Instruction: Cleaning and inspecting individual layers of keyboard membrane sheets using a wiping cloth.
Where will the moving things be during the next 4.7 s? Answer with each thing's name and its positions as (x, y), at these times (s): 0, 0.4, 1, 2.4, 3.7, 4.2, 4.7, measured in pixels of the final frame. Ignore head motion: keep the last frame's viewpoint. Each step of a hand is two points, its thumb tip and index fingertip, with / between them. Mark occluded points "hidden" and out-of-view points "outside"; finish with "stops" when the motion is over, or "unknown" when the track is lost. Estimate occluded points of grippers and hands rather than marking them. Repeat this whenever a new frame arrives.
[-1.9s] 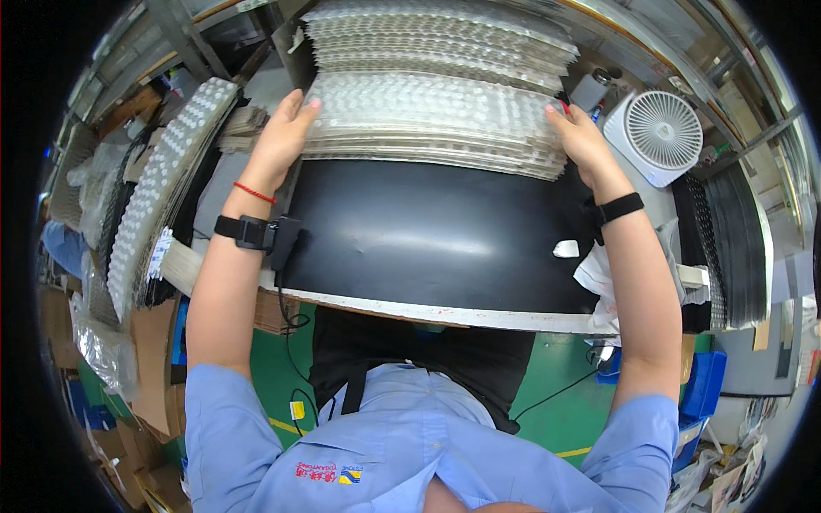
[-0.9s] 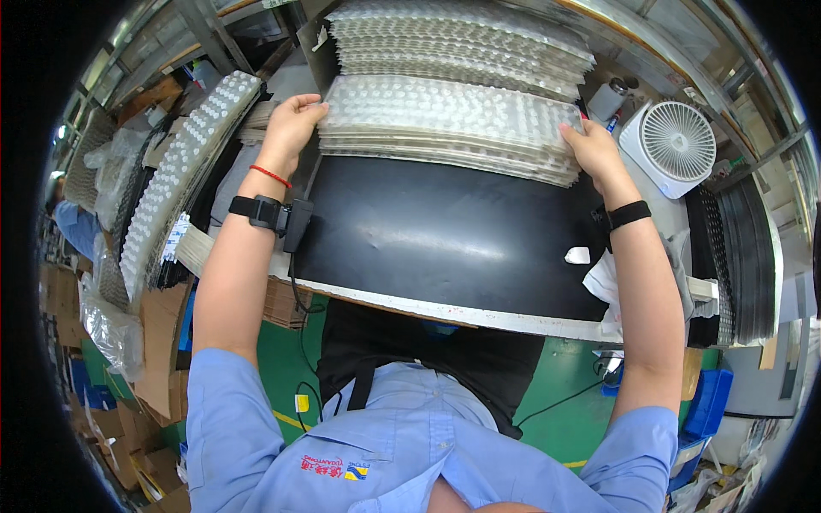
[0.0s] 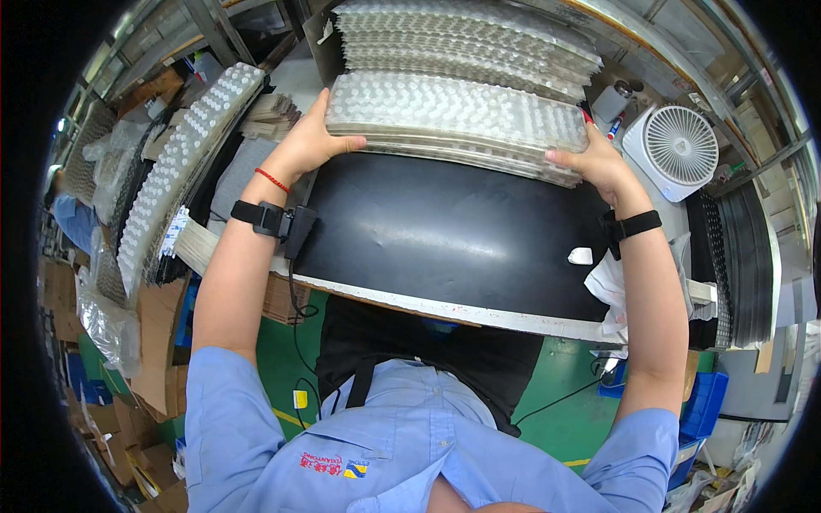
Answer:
clear keyboard membrane sheet: (177, 156) (177, 156) (177, 156) (129, 136) (417, 251) (421, 256) (418, 261)
small white eraser: (581, 256) (581, 256) (581, 256) (581, 256) (581, 256) (581, 256) (527, 286)
left hand: (363, 138)/(328, 91) (354, 153)/(326, 93) (353, 141)/(324, 86) (124, 157)/(117, 136) (471, 265)/(494, 231) (460, 273)/(467, 269) (455, 295)/(467, 288)
right hand: (545, 152)/(572, 125) (549, 183)/(592, 122) (557, 166)/(598, 98) (515, 337)/(506, 312) (524, 291)/(543, 258) (588, 264)/(594, 232) (525, 298)/(530, 279)

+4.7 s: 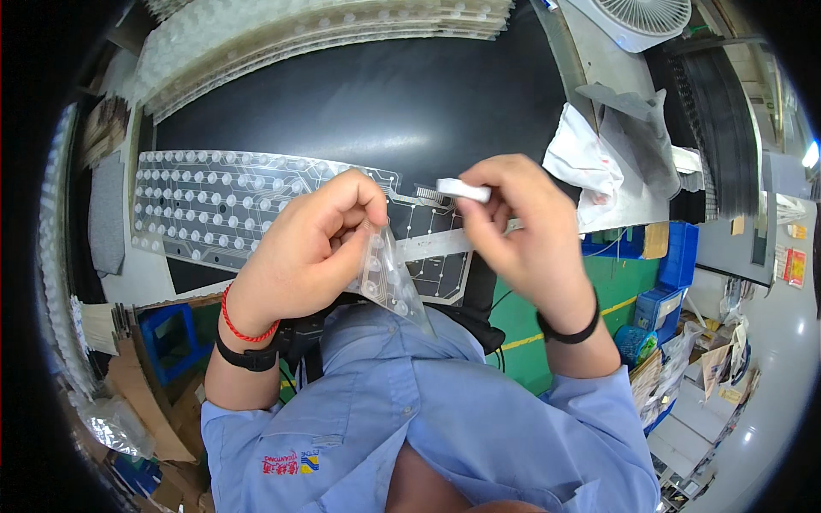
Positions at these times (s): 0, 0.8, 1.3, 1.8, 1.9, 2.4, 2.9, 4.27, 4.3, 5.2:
clear keyboard membrane sheet: (293, 215) (297, 218) (296, 218) (299, 217) (300, 216) (297, 216) (292, 214) (299, 221) (301, 221) outside
small white eraser: (463, 190) (452, 198) (429, 205) (497, 219) (446, 202) (462, 217) (509, 115) stops
left hand: (364, 234)/(375, 221) (377, 228)/(380, 224) (370, 223)/(380, 218) (372, 225)/(379, 219) (374, 223)/(381, 217) (367, 221)/(373, 217) (364, 225)/(369, 224) (303, 268)/(307, 232) (292, 279)/(291, 254) (72, 384)/(75, 394)
right hand: (465, 208)/(466, 181) (480, 228)/(455, 197) (463, 232)/(438, 203) (515, 237)/(492, 209) (478, 228)/(450, 199) (492, 242)/(468, 216) (549, 124)/(559, 86) (441, 285)/(427, 268) (436, 287)/(424, 268) outside

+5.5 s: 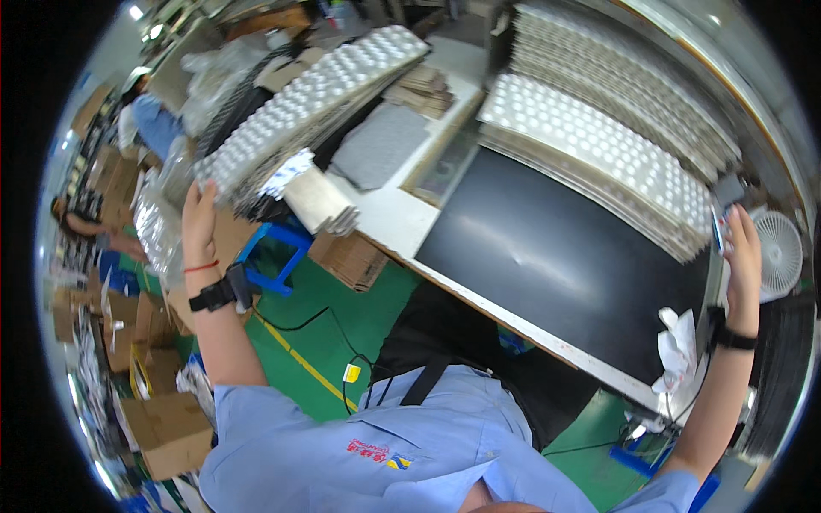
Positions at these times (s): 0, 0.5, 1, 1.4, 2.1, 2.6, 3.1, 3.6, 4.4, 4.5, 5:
clear keyboard membrane sheet: (305, 100) (315, 93) (521, 279) (502, 302) (522, 294) (515, 295) stops
small white eraser: (668, 317) (668, 317) (668, 317) (668, 317) (664, 318) (603, 342) (617, 356) (630, 369) hidden hidden hidden
left hand: (208, 180)/(209, 176) (193, 177)/(196, 168) (405, 204)/(417, 201) (507, 259)/(532, 212) (578, 339)/(587, 342) (570, 348)/(578, 348) (576, 351)/(578, 344) (580, 348)/(581, 344) stops
right hand: (733, 213)/(731, 208) (684, 334)/(676, 298) (662, 357)/(662, 336) (624, 364)/(640, 343) (663, 332)/(675, 308) (605, 363)/(612, 337) (606, 367)/(610, 343) (627, 386)/(631, 364) (630, 387)/(632, 365) (608, 373)/(608, 348) (627, 404)/(628, 385)

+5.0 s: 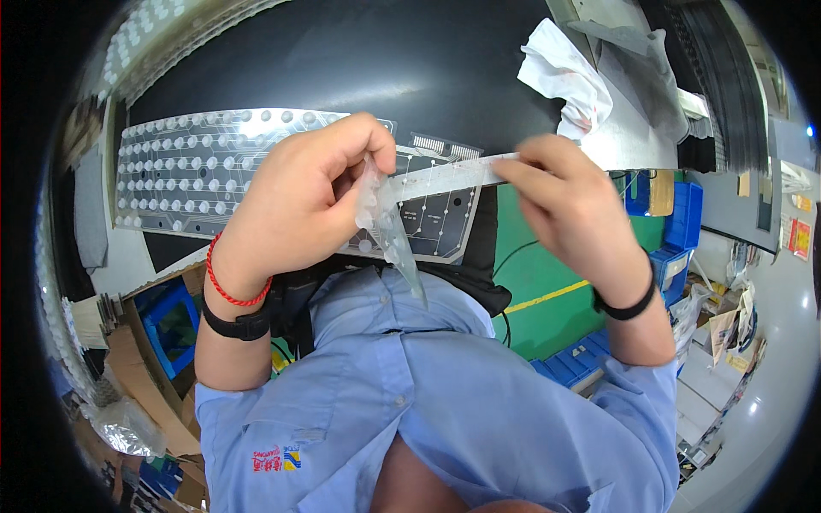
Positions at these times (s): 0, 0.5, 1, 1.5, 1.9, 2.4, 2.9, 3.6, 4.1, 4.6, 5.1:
clear keyboard membrane sheet: (293, 180) (292, 177) (290, 175) (293, 182) (297, 179) (311, 179) (303, 177) (297, 183) (288, 192) (292, 190) (297, 191)
small white eraser: hidden (519, 133) (452, 20) stops
white wiping cloth with red stains: (566, 77) (566, 77) (555, 102) (561, 162) (599, 132) (568, 62) (568, 62) (568, 62) (405, 128) (628, 143) (550, 42)
left hand: (373, 177)/(373, 177) (376, 183)/(376, 180) (375, 196)/(374, 187) (364, 184)/(374, 179) (373, 177)/(370, 177) (337, 174)/(320, 163) (348, 182)/(338, 164) (337, 179)/(325, 165) (326, 187)/(318, 160) (334, 177)/(327, 157) (350, 192)/(361, 165)
right hand: (527, 193)/(507, 169) (552, 143)/(530, 122) (591, 125)/(565, 97) (600, 173)/(573, 150) (634, 131)/(624, 130) (497, 194)/(501, 207) (420, 217)/(390, 172) (517, 137)/(535, 90) (469, 156)/(445, 127) (664, 167)/(648, 142) (494, 216)/(458, 208)

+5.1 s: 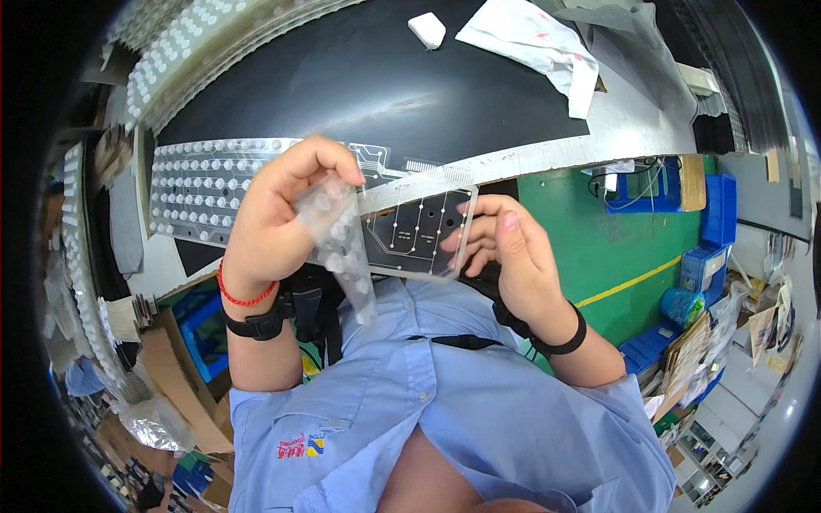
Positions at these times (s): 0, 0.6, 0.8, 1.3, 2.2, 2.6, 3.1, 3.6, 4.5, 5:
clear keyboard membrane sheet: (308, 201) (299, 199) (326, 188) (310, 124) outside stops
clear keyboard membrane sheet: (73, 259) (73, 259) (73, 259) (73, 259) (73, 259) (73, 271) hidden (250, 181) (279, 185) (278, 187)
small white eraser: (427, 29) (427, 29) (427, 29) (427, 29) (427, 29) (427, 29) (427, 29) (427, 29) (427, 29) (446, 35)
left hand: (347, 198)/(355, 172) (202, 211)/(201, 164) (158, 240)/(162, 185) (152, 214)/(154, 207) (125, 87)/(140, 87) (77, 228)/(57, 216) (60, 299)/(54, 290) (258, 238)/(269, 201) (333, 156)/(352, 140) (328, 161)/(333, 147)
right hand: (494, 213)/(461, 208) (479, 215)/(461, 200) (535, 131)/(528, 87) (585, 68)/(571, 69) outside (497, 34)/outside (480, 134)/(448, 103) (510, 86)/(458, 92) (440, 127)/(450, 83) (444, 46)/(414, 20)

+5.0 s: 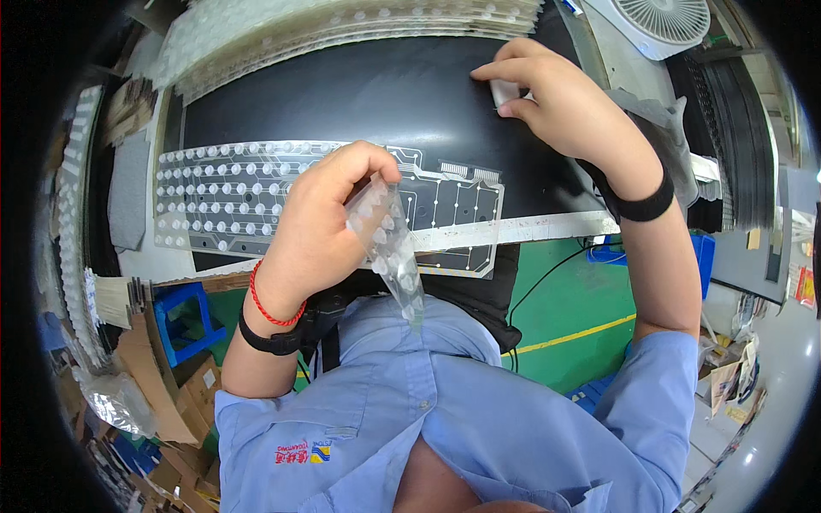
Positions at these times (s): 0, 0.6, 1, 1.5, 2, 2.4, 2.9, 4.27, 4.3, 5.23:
clear keyboard membrane sheet: (321, 205) (321, 206) (323, 204) (319, 209) (322, 213) (323, 214) (327, 218) (327, 229) (320, 231) (321, 231)
small white eraser: (504, 92) (450, 171) (464, 168) (491, 190) (481, 194) (445, 209) (480, 212) (519, 132) (525, 124) (514, 120)
white wiping cloth with red stains: (573, 114) (573, 114) (573, 114) (573, 114) (573, 114) (573, 114) (573, 114) (573, 114) (571, 116) (530, 175)
left hand: (379, 193)/(388, 181) (387, 202)/(388, 189) (386, 211)/(388, 193) (385, 223)/(386, 212) (382, 228)/(386, 216) (378, 224)/(384, 212) (371, 226)/(378, 210) (357, 229)/(359, 221) (351, 231)/(353, 224) (352, 235)/(356, 228)
right hand: (500, 103)/(480, 70) (473, 184)/(471, 177) (475, 185)/(470, 170) (486, 211)/(487, 178) (486, 202)/(480, 175) (459, 223)/(446, 198) (489, 221)/(480, 202) (517, 124)/(524, 118) (523, 109)/(538, 113) (575, 206)/(547, 189)

